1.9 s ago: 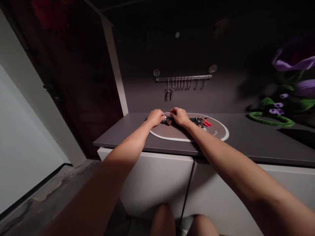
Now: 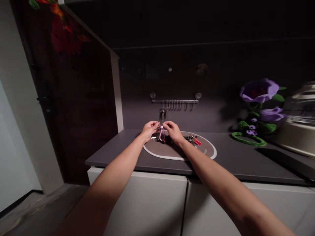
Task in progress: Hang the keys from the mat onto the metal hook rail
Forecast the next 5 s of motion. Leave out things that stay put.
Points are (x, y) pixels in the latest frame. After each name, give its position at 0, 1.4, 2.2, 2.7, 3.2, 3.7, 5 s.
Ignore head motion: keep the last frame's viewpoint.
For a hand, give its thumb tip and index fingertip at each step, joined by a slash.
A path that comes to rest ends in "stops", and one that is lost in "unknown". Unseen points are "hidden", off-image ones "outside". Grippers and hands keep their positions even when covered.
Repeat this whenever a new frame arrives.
keys with pink loop strap: (162, 132) (169, 115) stops
left hand: (160, 123)/(159, 124) (158, 128)/(160, 130) (156, 127)/(158, 130) (155, 126)/(158, 127) (158, 130)/(161, 130) (161, 136)/(161, 136) (157, 128)/(158, 129)
right hand: (163, 124)/(163, 125) (171, 108)/(170, 109) (172, 111)/(170, 112) (172, 109)/(174, 107) (168, 124)/(167, 121) (167, 131)/(164, 129) (165, 131)/(163, 130)

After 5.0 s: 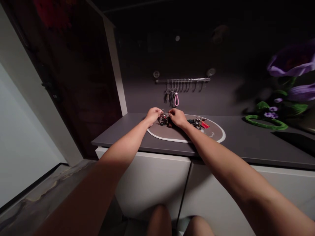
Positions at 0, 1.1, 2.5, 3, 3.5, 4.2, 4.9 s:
keys with tan strap fob: (163, 119) (163, 111) (162, 109) (170, 106) (182, 102) (181, 98) (183, 102)
left hand: (161, 111)/(163, 112) (160, 105)/(160, 105) (156, 99)/(157, 98) (161, 102)/(161, 102) (166, 107)/(166, 108) stops
right hand: (170, 114)/(168, 113) (166, 109)/(165, 106) (161, 97)/(162, 98) (170, 92)/(171, 95) (181, 88)/(184, 92) (182, 86)/(182, 90) (182, 91)/(181, 92)

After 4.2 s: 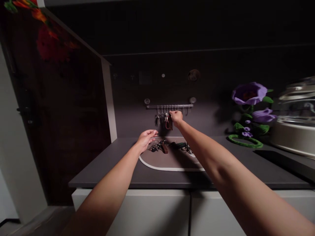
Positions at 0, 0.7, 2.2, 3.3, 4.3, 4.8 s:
small black-headed key set: (155, 149) (155, 149) (154, 147) (149, 141) (157, 142) (164, 134)
left hand: (157, 131)/(157, 132) (156, 130)/(155, 132) (152, 149)/(152, 147) (149, 135)/(147, 135) (157, 137)/(155, 137) (164, 128)/(163, 129)
right hand: (169, 111)/(171, 114) (170, 115)/(169, 116) (161, 142)/(160, 143) (160, 141)/(159, 141) (158, 138)/(158, 138) (165, 130)/(165, 131)

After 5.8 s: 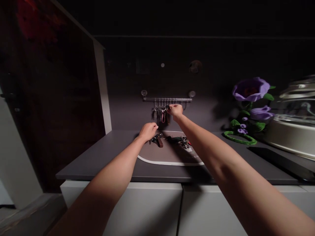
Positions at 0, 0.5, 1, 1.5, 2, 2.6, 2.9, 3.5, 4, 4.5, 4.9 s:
black key fob on ring: hidden hidden hidden (165, 138) (165, 138) (165, 138) (167, 135) (169, 130) (172, 129) (173, 128) (176, 128)
left hand: (157, 127)/(158, 129) (158, 128)/(158, 130) (160, 129)/(160, 131) (164, 134)/(165, 135) (168, 141)/(167, 142) (166, 138)/(165, 140) (163, 134)/(164, 136) (167, 128)/(167, 128) (167, 126)/(168, 126) (167, 128)/(168, 128) (172, 132)/(171, 134)

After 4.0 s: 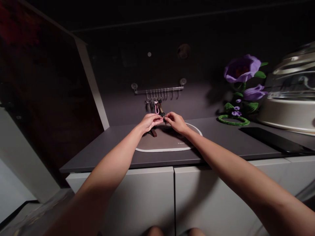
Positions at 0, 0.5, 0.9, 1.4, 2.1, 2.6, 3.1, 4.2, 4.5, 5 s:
black key fob on ring: (163, 118) (165, 117) (167, 117) (168, 109) (164, 100) (164, 103) (164, 104) (162, 102) stops
left hand: (159, 116)/(160, 116) (160, 118)/(160, 118) (165, 121)/(164, 123) (160, 119)/(161, 121) (153, 116)/(154, 118) (152, 116)/(153, 118) (150, 115)/(151, 117) (142, 130)/(146, 129) (143, 129)/(146, 128) (145, 124)/(148, 123)
right hand: (165, 118)/(165, 118) (168, 115)/(168, 116) (169, 113)/(169, 115) (168, 103)/(170, 106) (165, 93)/(164, 94) (166, 97)/(165, 98) (165, 101)/(166, 100) (160, 120)/(158, 117) (160, 120)/(157, 119) (159, 122)/(156, 121)

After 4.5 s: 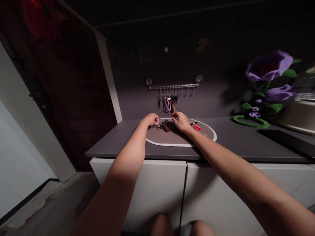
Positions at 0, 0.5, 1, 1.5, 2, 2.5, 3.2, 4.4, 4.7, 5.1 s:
bunch of silver keys: (156, 126) (159, 125) (165, 123) (168, 120) (172, 118) (176, 111) (181, 100) (181, 102) stops
left hand: (156, 124)/(158, 124) (158, 120)/(161, 119) (164, 116)/(165, 114) (168, 110)/(167, 108) (171, 109)/(169, 108) (170, 109)/(170, 109) (167, 116)/(169, 118) (164, 116)/(167, 117) (165, 117)/(167, 117) (165, 119)/(166, 119)
right hand: (173, 117)/(170, 116) (172, 118)/(169, 117) (170, 119)/(168, 118) (169, 114)/(167, 113) (171, 111)/(172, 112) (176, 108)/(177, 108) (182, 92)/(182, 91) unknown

